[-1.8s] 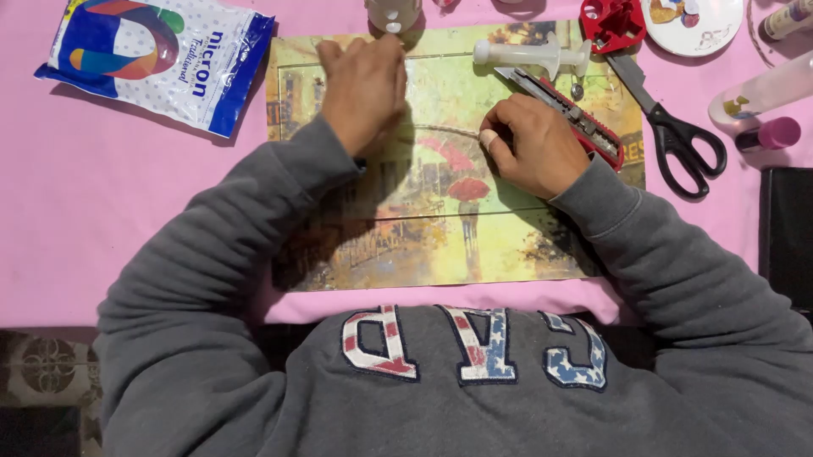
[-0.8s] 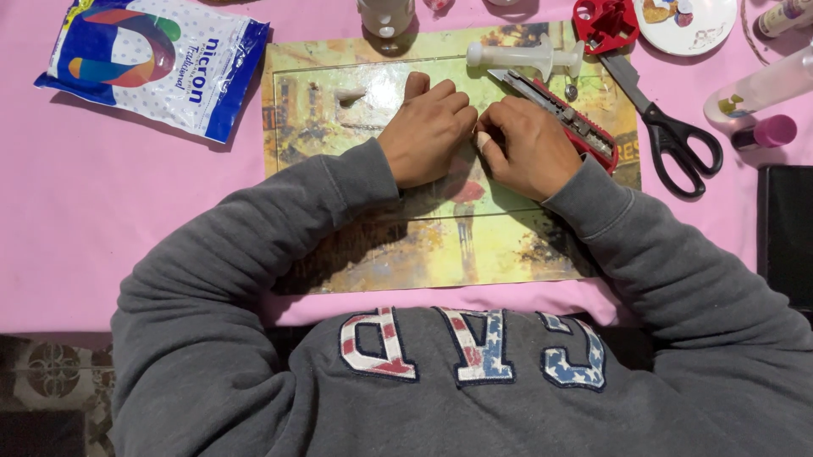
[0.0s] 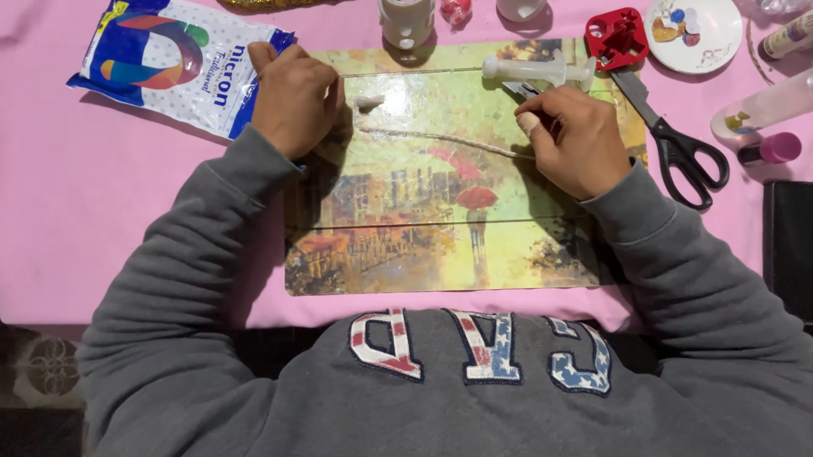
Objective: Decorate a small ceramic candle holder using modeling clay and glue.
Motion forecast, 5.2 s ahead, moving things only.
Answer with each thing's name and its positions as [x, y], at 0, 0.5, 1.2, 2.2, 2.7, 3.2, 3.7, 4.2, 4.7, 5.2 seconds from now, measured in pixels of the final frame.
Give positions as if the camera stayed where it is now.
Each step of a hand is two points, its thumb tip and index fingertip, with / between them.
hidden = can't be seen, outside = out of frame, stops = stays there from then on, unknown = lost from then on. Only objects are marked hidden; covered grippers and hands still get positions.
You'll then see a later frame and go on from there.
white jar candle holder with heart cutouts: [522, 9] [522, 9] [530, 3] [499, 174] [470, 172] [474, 161] [480, 171] [476, 156] [477, 157] [486, 156]
translucent glue bottle with white nozzle: [766, 107] [766, 107] [766, 107] [766, 107] [766, 107] [773, 96] [553, 267] [519, 273] [521, 280] [539, 293]
left hand: [336, 78]/[323, 97] [278, 51]/[277, 79] unknown
right hand: [526, 116]/[522, 113] [532, 110]/[529, 105] [510, 25]/outside [493, 228]/[520, 100] [723, 115]/[733, 89] [747, 99]/[777, 98] [596, 274]/[581, 227] [537, 278]/[524, 249] [509, 274]/[517, 251] [526, 295]/[521, 256]

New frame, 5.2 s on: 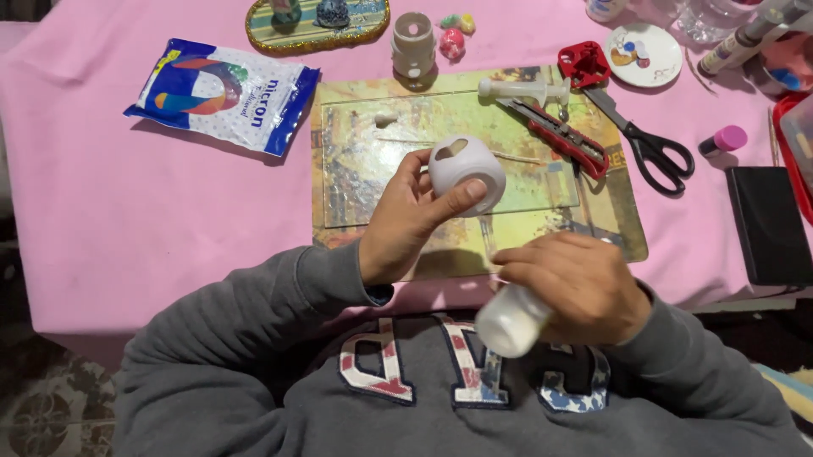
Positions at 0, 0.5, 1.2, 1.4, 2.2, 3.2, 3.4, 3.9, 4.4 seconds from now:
white jar candle holder with heart cutouts: [466, 175] [483, 190] [479, 190] [478, 194] [482, 202] [490, 213] [488, 211] stops
left hand: [485, 191]/[451, 151] [488, 225]/[484, 152] [485, 236]/[465, 154] [481, 239]/[466, 156] [481, 253]/[472, 165] [480, 267]/[480, 175] [479, 267]/[479, 172] stops
right hand: [512, 312]/[506, 272] outside [759, 263]/[746, 275] [713, 276]/[708, 281] [685, 268]/[689, 271] [713, 240]/[682, 245] [713, 248]/[682, 247] [744, 221]/[673, 253] outside/[653, 265]

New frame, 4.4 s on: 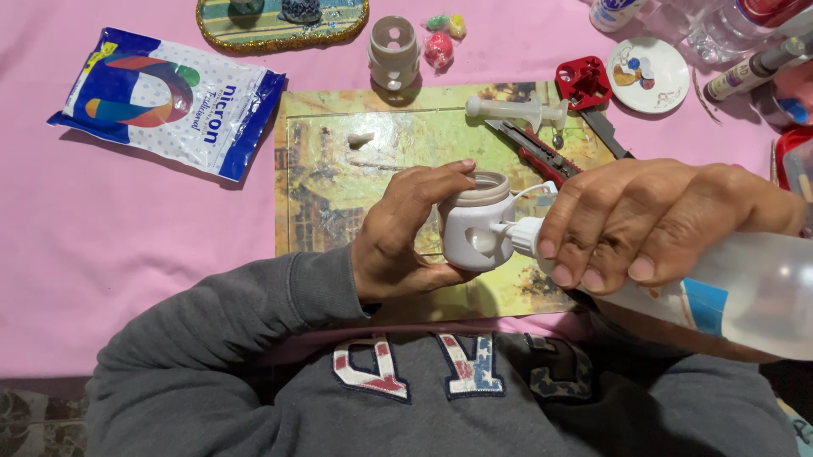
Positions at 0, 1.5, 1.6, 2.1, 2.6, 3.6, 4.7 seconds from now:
translucent glue bottle with white nozzle: [692, 277] [700, 266] [702, 266] [710, 271] [711, 268] [712, 260] [686, 282]
left hand: [473, 278]/[466, 187] [478, 276]/[470, 188] [476, 277]/[468, 188] [479, 272]/[461, 182] [478, 271]/[459, 179] [476, 271]/[459, 178] [477, 257]/[456, 169]
right hand: [784, 254]/[637, 280] [773, 259]/[649, 266] [772, 246]/[650, 267] [790, 215]/[658, 270] [802, 216]/[660, 263] [801, 212]/[660, 256] [773, 215]/[636, 282]

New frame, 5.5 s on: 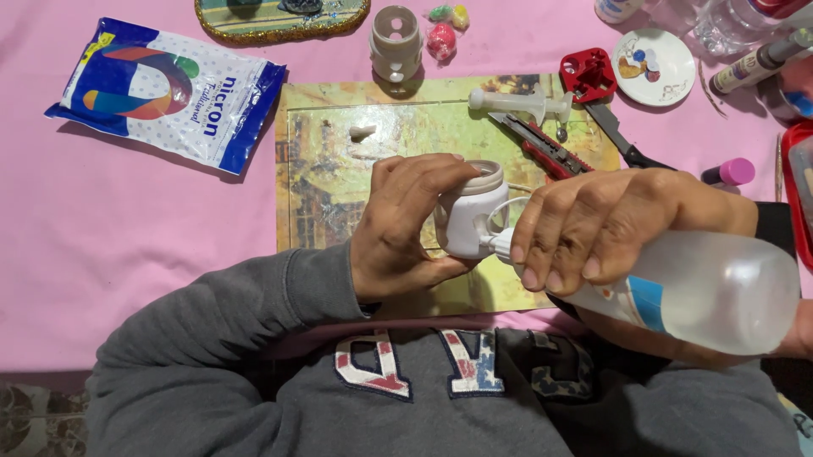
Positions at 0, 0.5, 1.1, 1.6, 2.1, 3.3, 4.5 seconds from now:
translucent glue bottle with white nozzle: [661, 279] [653, 275] [655, 266] [673, 253] [695, 253] [656, 260] [687, 80]
left hand: [480, 250]/[472, 175] [478, 262]/[484, 183] [478, 263]/[486, 186] [482, 267]/[482, 188] [483, 262]/[477, 183] [476, 247]/[464, 169] [478, 246]/[448, 157]
right hand: [688, 275]/[599, 273] [714, 313]/[587, 268] [787, 323]/[590, 251] [792, 286]/[607, 236] [812, 304]/[633, 242] [701, 281]/[587, 256] [673, 76]/[654, 49]

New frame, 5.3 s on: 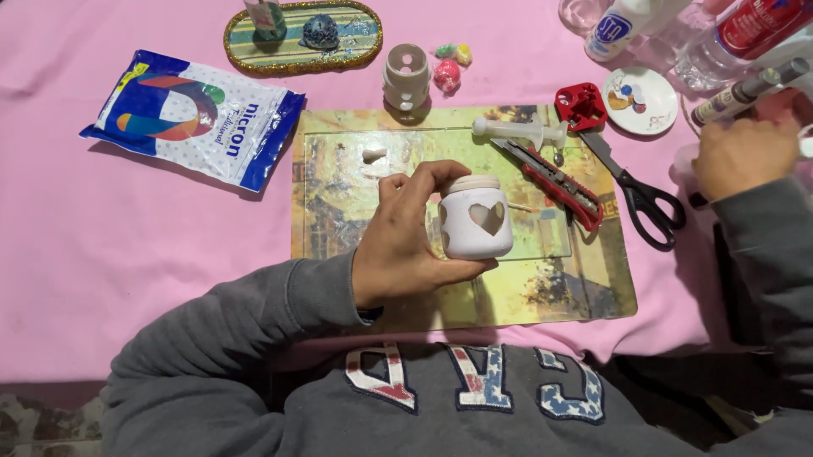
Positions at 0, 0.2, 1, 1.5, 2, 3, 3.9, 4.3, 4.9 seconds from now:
white jar candle holder with heart cutouts: [475, 218] [475, 218] [474, 206] [413, 147] [426, 157] [472, 218] stops
translucent glue bottle with white nozzle: [743, 150] [739, 144] [738, 129] [733, 144] stops
thin white clay strand: [522, 209] [522, 209] [522, 209] hidden hidden [504, 246] [529, 236] [528, 235] [514, 233]
left hand: [490, 268]/[465, 173] [489, 267]/[477, 175] [480, 253]/[464, 162] [430, 198]/[381, 93] [447, 204]/[404, 100] [467, 262]/[469, 171] [471, 261]/[470, 174] stops
right hand: [685, 161]/[716, 135] [692, 140]/[702, 145] [654, 152]/[661, 131] [442, 218]/[449, 209] [451, 184]/[443, 176] [516, 235]/[519, 232] [501, 241]/[520, 240] [496, 237]/[520, 237] [535, 229]/[544, 204]

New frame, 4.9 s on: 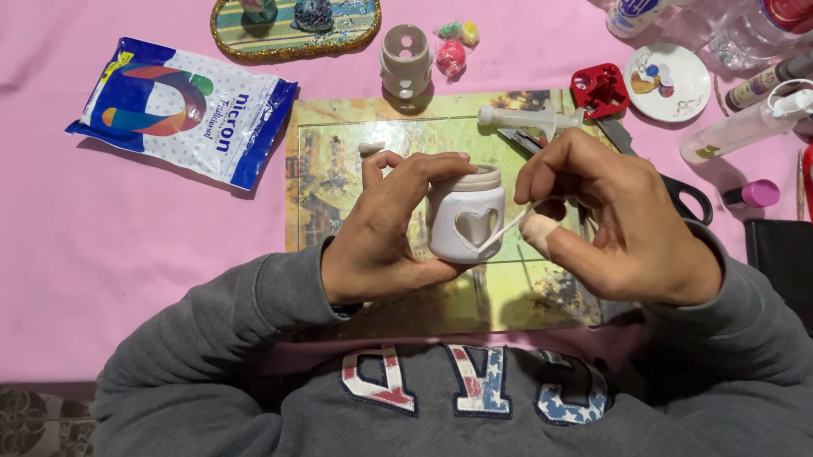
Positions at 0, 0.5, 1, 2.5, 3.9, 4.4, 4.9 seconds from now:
white jar candle holder with heart cutouts: [466, 216] [467, 217] [467, 221] [465, 216] [462, 206] [474, 231] [469, 216]
thin white clay strand: [508, 227] [501, 227] [502, 220] [494, 224] [484, 222] [490, 245] [487, 229]
right hand: [530, 223]/[540, 197] [515, 222]/[538, 202] [527, 218]/[535, 203] [506, 236]/[534, 224] [529, 233]/[529, 223] [574, 311]/[510, 228] [521, 283]/[541, 252]

